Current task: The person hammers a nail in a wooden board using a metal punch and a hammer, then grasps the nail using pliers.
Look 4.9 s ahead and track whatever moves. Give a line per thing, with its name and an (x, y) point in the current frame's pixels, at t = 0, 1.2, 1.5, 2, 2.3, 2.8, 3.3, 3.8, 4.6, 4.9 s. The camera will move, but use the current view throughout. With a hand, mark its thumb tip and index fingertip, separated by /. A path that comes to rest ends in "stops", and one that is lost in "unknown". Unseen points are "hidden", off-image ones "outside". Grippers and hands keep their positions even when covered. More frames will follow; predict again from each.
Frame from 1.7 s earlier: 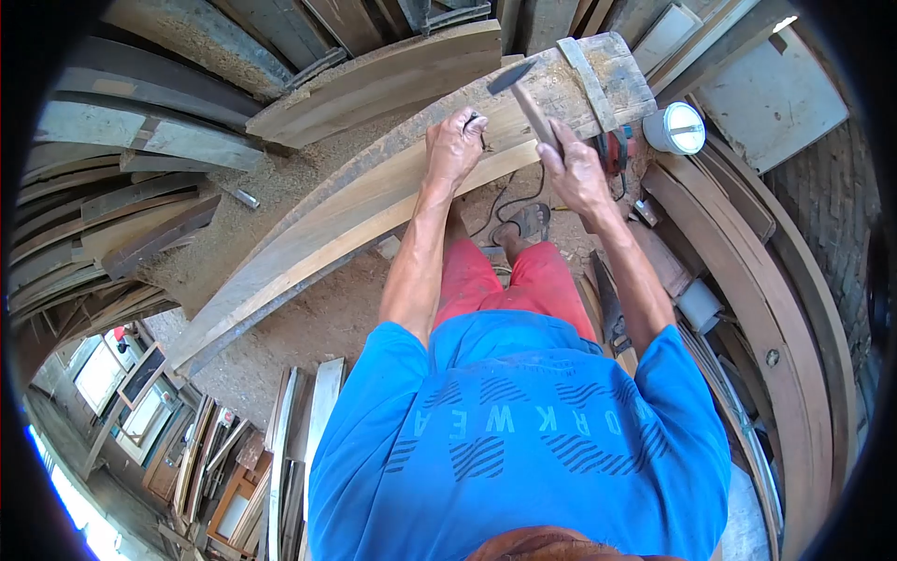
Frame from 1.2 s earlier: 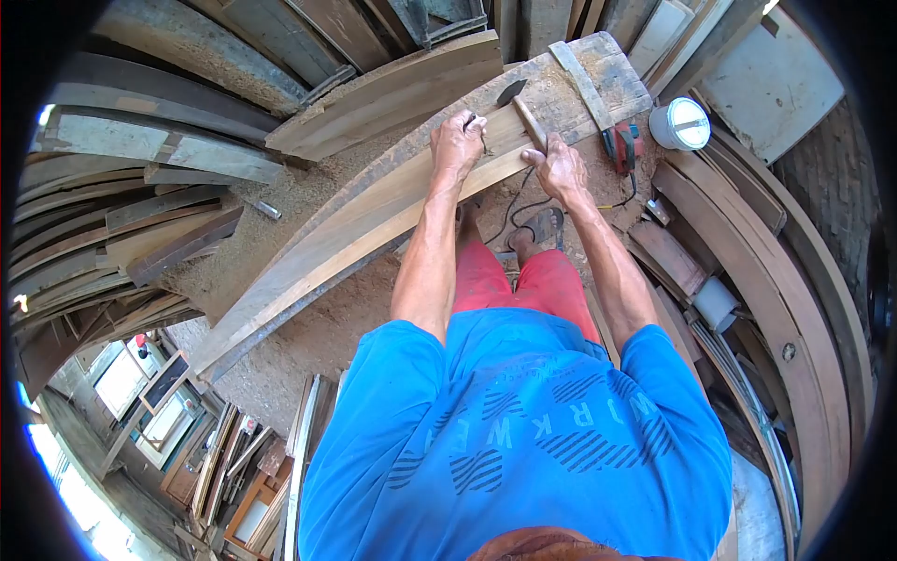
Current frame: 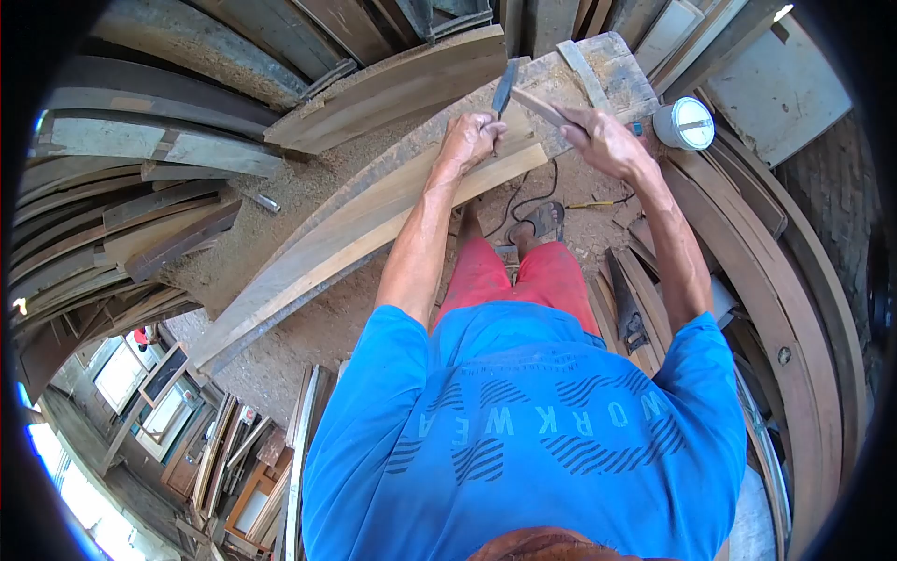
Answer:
hammer with wooden handle: (540, 107) (532, 124) (532, 125) (538, 155) (526, 176) (569, 180) (579, 217) (542, 209) (565, 205) (560, 207)
thin metal punch: (496, 126) (492, 139) (492, 143) (490, 169) (485, 165) (522, 136) (522, 145) (513, 153) (523, 156) (543, 154)
left hand: (501, 123)/(498, 134) (510, 79)/(489, 89) (478, 67)/(471, 77) (455, 101)/(480, 114) (468, 141)/(489, 145) (516, 144)/(518, 144) (509, 147)/(513, 146) (501, 150)/(506, 150) (511, 157)/(512, 155) (529, 157)/(529, 152)
right hand: (562, 113)/(556, 80) (531, 148)/(548, 147) (531, 148)/(548, 149) (511, 171)/(520, 179) (499, 194)/(506, 200) (542, 190)/(541, 202) (552, 232)/(584, 215) (524, 225)/(556, 201) (546, 225)/(577, 206) (545, 221)/(564, 208)

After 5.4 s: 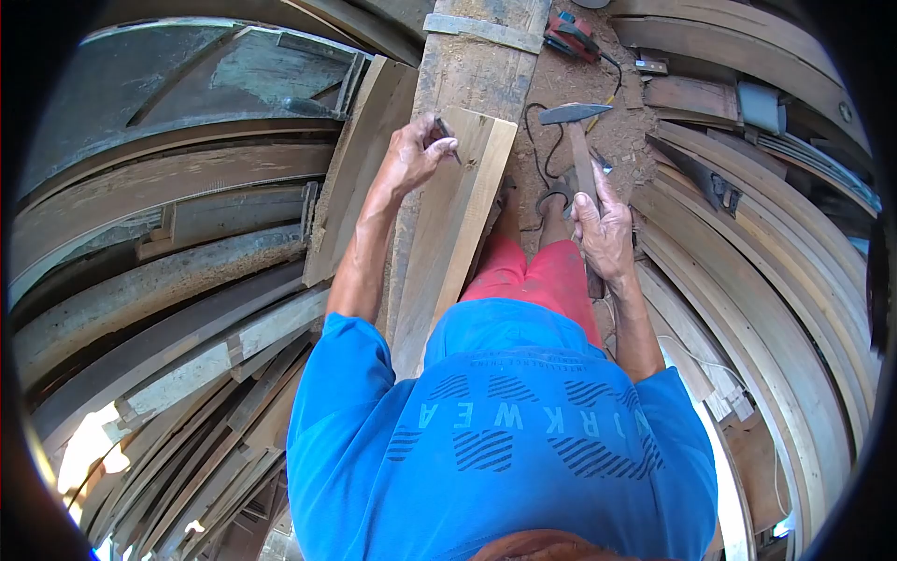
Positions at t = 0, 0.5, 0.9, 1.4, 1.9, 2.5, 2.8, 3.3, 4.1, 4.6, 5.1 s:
hammer with wooden handle: (582, 161) (523, 137) (464, 139) (435, 95) (489, 78) (477, 93) stops
thin metal punch: (448, 140) (439, 151) (446, 163) (446, 151) (436, 154) hidden hidden hidden (452, 153) (477, 127) (503, 102)
left hand: (453, 139)/(448, 140) (447, 152)/(451, 153) (455, 156)/(451, 156) (454, 154)/(452, 152) (440, 142)/(443, 147) (464, 173)/(426, 166) (463, 176)/(430, 173) (487, 170)/(436, 175) (472, 169)/(423, 164) (470, 191)/(468, 174) (475, 188)/(470, 170)
right hand: (579, 194)/(585, 162) (551, 177)/(541, 121) (520, 145)/(479, 118) (483, 121)/(445, 93) (524, 91)/(498, 68) (389, 168)/(372, 152) (392, 167)/(386, 158) (391, 156)/(393, 150) (375, 117)/(388, 112) (461, 65)/(473, 66) (480, 25)/(494, 37)

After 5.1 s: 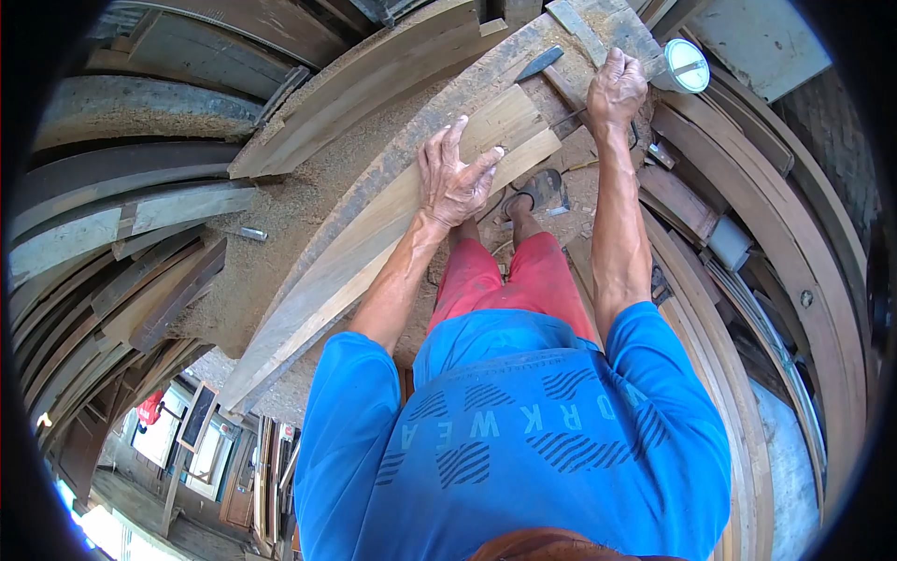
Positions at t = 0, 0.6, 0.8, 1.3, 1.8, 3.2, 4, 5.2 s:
hammer with wooden handle: (568, 95) (568, 95) (568, 95) (572, 97) (578, 130) (575, 124) (608, 134) (621, 130)
thin metal punch: (570, 118) (532, 122) (517, 124) (478, 131) (492, 130) (482, 122) (505, 122) (523, 116)
left hand: (488, 173)/(500, 155) (528, 191)/(524, 168) (544, 203)/(550, 185) (495, 137)/(491, 135) (497, 143)/(498, 135) (486, 113)/(483, 120) (509, 130)/(510, 127) (528, 126)/(517, 124)
right hand: (611, 49)/(607, 64) (575, 98)/(575, 107) (539, 127)/(543, 127) (579, 123)/(592, 101) (591, 167)/(605, 132) (574, 136)/(571, 101) (595, 148)/(599, 106) (608, 135)/(599, 114)

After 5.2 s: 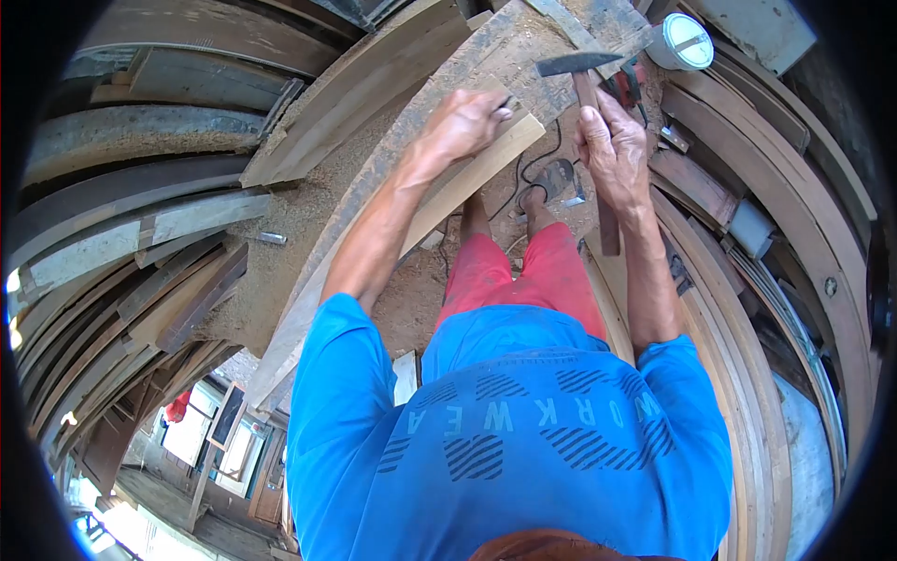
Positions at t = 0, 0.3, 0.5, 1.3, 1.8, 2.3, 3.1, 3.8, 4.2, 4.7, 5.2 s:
hammer with wooden handle: (589, 105) (591, 127) (583, 108) (521, 102) (568, 63) (568, 79) (584, 97) stops
thin metal punch: (505, 105) (469, 117) (457, 119) (460, 131) (458, 116) (451, 120) (491, 101) (529, 86) stops
left hand: (505, 114)/(495, 113) (473, 115)/(471, 117) (465, 123)/(464, 124) (473, 136)/(469, 128) (467, 108)/(465, 118) (438, 103)/(449, 115) (489, 172)/(481, 138) (478, 145)/(477, 142) (476, 144)/(475, 142) (477, 138)/(468, 134) (468, 142)/(460, 137)
right hand: (578, 112)/(569, 92) (585, 135)/(580, 110) (579, 122)/(578, 88) (516, 133)/(501, 94) (570, 77)/(561, 47) (576, 105)/(579, 84) (529, 85)/(537, 82) (639, 201)/(644, 194) (552, 298)/(549, 296) (554, 301)/(549, 297) (636, 282)/(630, 279)

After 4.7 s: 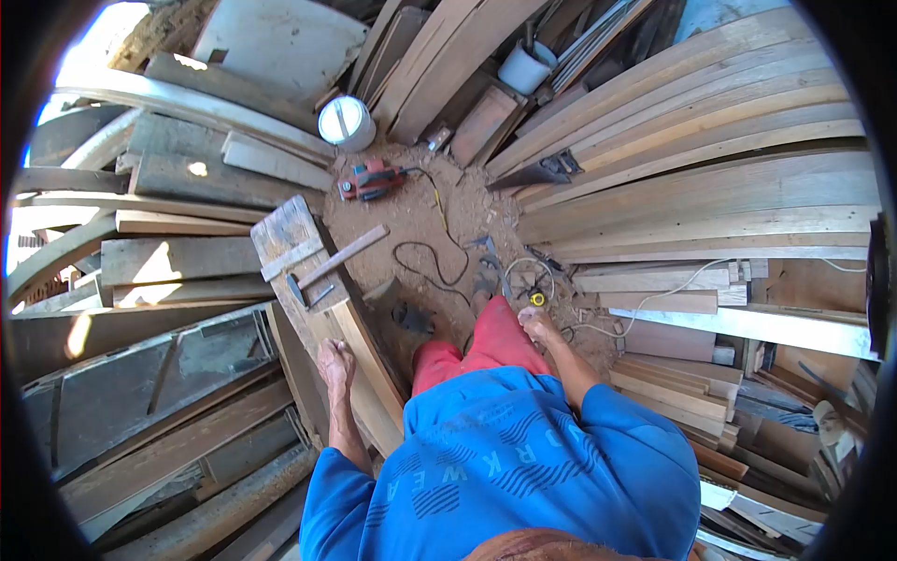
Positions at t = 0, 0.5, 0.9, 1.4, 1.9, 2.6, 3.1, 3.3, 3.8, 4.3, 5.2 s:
red-handled pliers: hidden hidden hidden hidden (548, 42) (453, 156) (368, 351) (371, 332) (356, 292) (346, 315) (333, 315)
left hand: (340, 344)/(337, 347) (344, 348)/(340, 351) (354, 335)/(348, 359) (352, 337)/(344, 356) (351, 343)/(343, 357) (382, 307)/(372, 313) (370, 346)/(377, 336) (378, 337)/(379, 333) (335, 328)/(317, 316) (351, 336)/(324, 336) (346, 331)/(320, 315)
right hand: (518, 315)/(517, 317) (537, 223)/(536, 227) (535, 66)/(537, 67) (521, 50)/(521, 44) (547, 40)/(547, 35) (476, 120)/(476, 121) (396, 347)/(391, 335) (384, 347)/(392, 348) (371, 302)/(377, 305) (361, 318)/(363, 326) (339, 312)/(346, 327)

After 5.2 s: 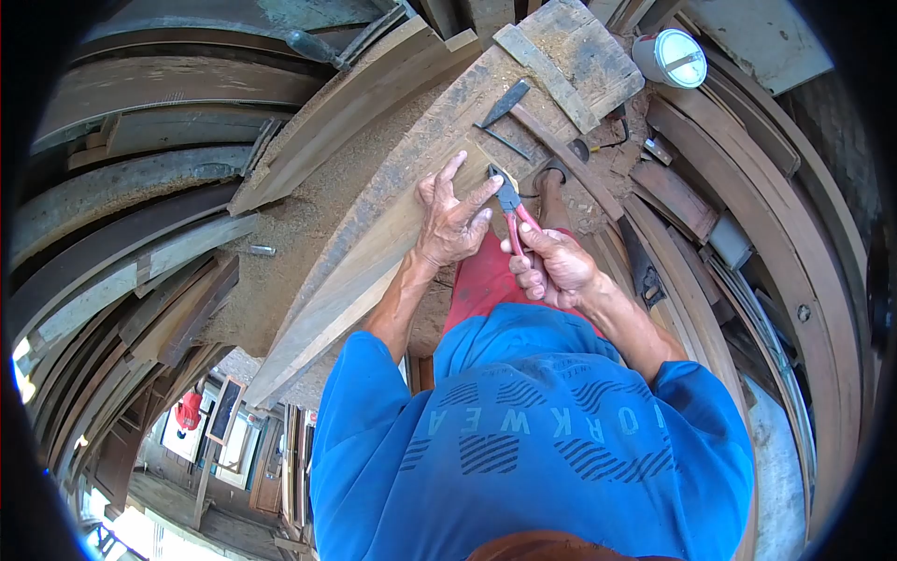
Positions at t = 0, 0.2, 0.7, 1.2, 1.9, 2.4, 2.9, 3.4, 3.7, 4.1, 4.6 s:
red-handled pliers: (516, 213) (527, 210) (525, 214) (518, 218) (514, 213) (514, 210) (518, 209) (524, 207) (517, 207) (514, 207) (577, 228)
left hand: (484, 215)/(499, 180) (473, 187)/(462, 154) (482, 196)/(497, 174) (481, 199)/(487, 180) (481, 201)/(488, 175) (476, 194)/(490, 174) (478, 191)/(464, 160) (481, 189)/(458, 159) (479, 189)/(458, 159) (479, 190)/(458, 159) (484, 188)/(470, 157)
right hand: (524, 224)/(510, 245) (533, 230)/(520, 249) (542, 254)/(534, 243) (537, 257)/(521, 250) (534, 256)/(513, 245) (528, 225)/(507, 239) (529, 233)/(519, 255) (535, 235)/(530, 255) (530, 238)/(522, 255) (525, 237)/(515, 252) (585, 262)/(584, 264)

